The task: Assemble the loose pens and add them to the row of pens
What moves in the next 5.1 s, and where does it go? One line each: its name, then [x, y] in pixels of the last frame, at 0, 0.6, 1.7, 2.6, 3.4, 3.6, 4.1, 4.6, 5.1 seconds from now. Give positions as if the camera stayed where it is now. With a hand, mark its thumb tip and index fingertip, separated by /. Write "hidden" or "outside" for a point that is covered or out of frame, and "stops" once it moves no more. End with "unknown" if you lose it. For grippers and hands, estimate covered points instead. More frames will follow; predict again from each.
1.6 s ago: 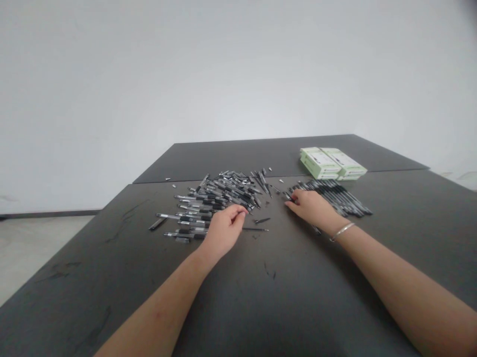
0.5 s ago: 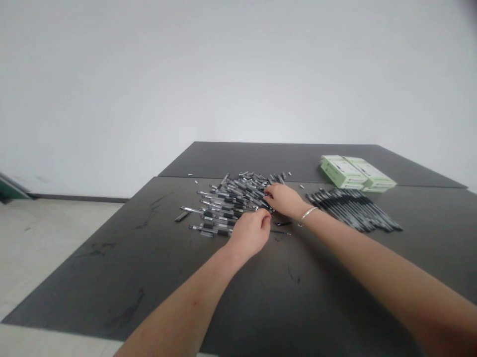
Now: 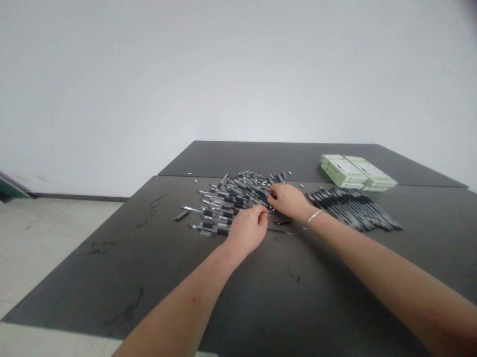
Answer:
clear pen barrel with black grip: [267, 195] [263, 200] [253, 200] [253, 203] [250, 199] [250, 199] [250, 198] [252, 199] [256, 201]
pen ink refill: hidden hidden hidden hidden hidden hidden [278, 214] [292, 235] [289, 247]
left hand: [264, 215]/[269, 216] [259, 206]/[260, 197] [257, 201]/[258, 197] [255, 193]/[253, 189] [252, 193]/[247, 188] [252, 193]/[246, 188] [251, 192]/[245, 188] [255, 193]/[248, 187] [259, 196]/[252, 188]
right hand: [271, 196]/[271, 197] [270, 200]/[269, 199] [282, 207]/[283, 210] [290, 217]/[285, 218] [274, 217]/[275, 219] [276, 219]/[277, 220] [281, 220]/[277, 218] [280, 222]/[276, 234] [275, 237]/[264, 247]

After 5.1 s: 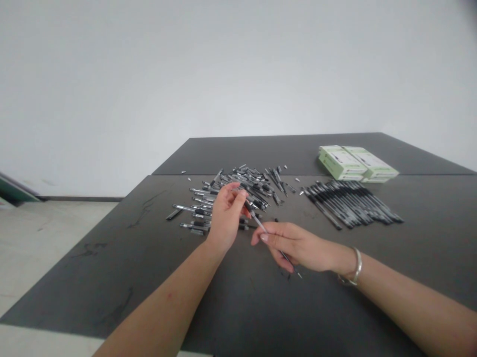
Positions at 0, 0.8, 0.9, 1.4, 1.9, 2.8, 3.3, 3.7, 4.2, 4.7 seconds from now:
clear pen barrel with black grip: [244, 198] [245, 199] [245, 199] [245, 199] [245, 199] [254, 206] [247, 203] stops
pen ink refill: [277, 246] [278, 246] [278, 247] [278, 246] [280, 248] [275, 231] [267, 223] [257, 211] hidden hidden
right hand: [262, 236]/[252, 246] [262, 236]/[254, 246] [263, 236]/[254, 247] [263, 236]/[255, 246] [263, 237]/[256, 247] [271, 236]/[262, 221] [269, 225]/[270, 227] [266, 224]/[268, 218] [293, 191]/[288, 193] [304, 193]/[303, 196]

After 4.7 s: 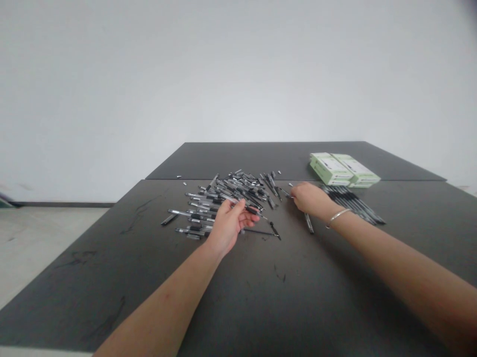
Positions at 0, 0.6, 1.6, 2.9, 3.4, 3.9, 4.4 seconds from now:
clear pen barrel with black grip: [244, 206] [247, 204] [252, 205] [258, 209] stops
silver pen tip: [291, 194] [277, 203] [273, 212] stops
left hand: [248, 199]/[245, 204] [250, 199]/[249, 202] [254, 201]/[253, 204] [263, 210]/[262, 207] stops
right hand: [297, 198]/[296, 201] [275, 204]/[273, 202] [271, 217]/[272, 214] [278, 206]/[276, 226] [277, 208]/[276, 227] stops

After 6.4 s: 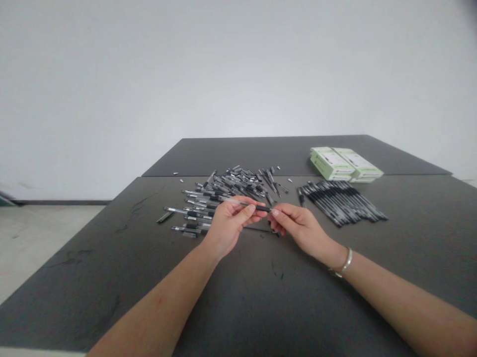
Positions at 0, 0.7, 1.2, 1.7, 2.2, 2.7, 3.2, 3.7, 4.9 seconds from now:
clear pen barrel with black grip: [253, 206] [249, 204] [232, 198] [232, 198] [232, 197] [231, 197] [234, 198] [238, 199] [245, 202]
silver pen tip: hidden hidden hidden hidden hidden [256, 205] [275, 203] [274, 209] [271, 209]
left hand: [259, 207]/[258, 205] [255, 204]/[237, 188] [235, 194]/[220, 184] [233, 194]/[220, 186] [232, 194]/[219, 186] [232, 194]/[219, 186] [235, 194]/[221, 186] [238, 195]/[225, 187] [247, 200]/[231, 191]
right hand: [272, 211]/[273, 227] [270, 211]/[271, 228] [272, 208]/[272, 218] [275, 214]/[273, 213] [263, 206]/[259, 205] [258, 207]/[259, 208] [273, 206]/[274, 206] [270, 213]/[271, 208] [271, 208]/[271, 224]

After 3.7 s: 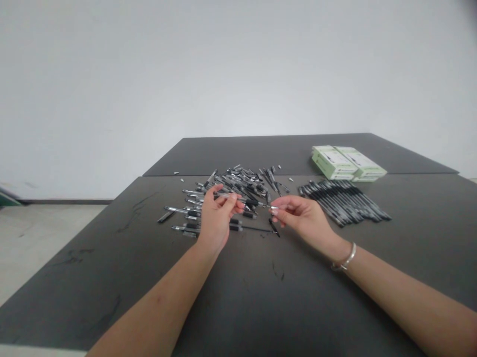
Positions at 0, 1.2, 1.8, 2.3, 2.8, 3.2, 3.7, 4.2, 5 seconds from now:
left hand: [238, 195]/[225, 186] [247, 199]/[231, 191] [248, 199]/[232, 191] [248, 200]/[233, 191] [247, 200]/[232, 191] [247, 199]/[232, 191] [247, 200]/[232, 191] [249, 200]/[234, 192] [231, 192]/[217, 185]
right hand: [271, 212]/[271, 208] [272, 207]/[272, 223] [271, 210]/[271, 221] [270, 214]/[272, 218] [271, 216]/[272, 219] [271, 216]/[269, 216] [271, 215]/[272, 218] [271, 210]/[273, 224] [276, 215]/[274, 214]

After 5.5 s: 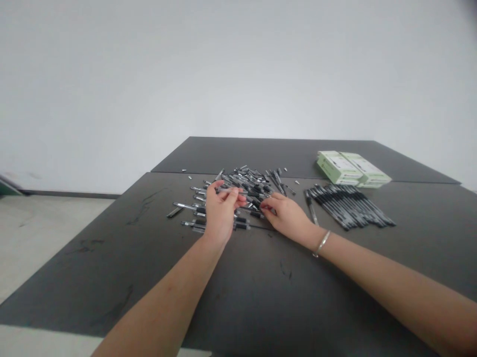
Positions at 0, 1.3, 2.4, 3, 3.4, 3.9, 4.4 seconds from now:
clear pen barrel with black grip: [239, 192] [239, 191] [249, 195] [251, 198] stops
silver pen tip: hidden [268, 190] [281, 206] stops
left hand: [240, 189]/[226, 183] [237, 188]/[223, 183] [249, 193]/[234, 184] [252, 195]/[237, 185] [256, 196]/[240, 185] stops
right hand: [266, 209]/[263, 209] [273, 194]/[267, 194] [280, 207]/[278, 205] [278, 211]/[277, 208] [278, 210]/[277, 210] [279, 210]/[276, 215] [281, 207]/[277, 221]

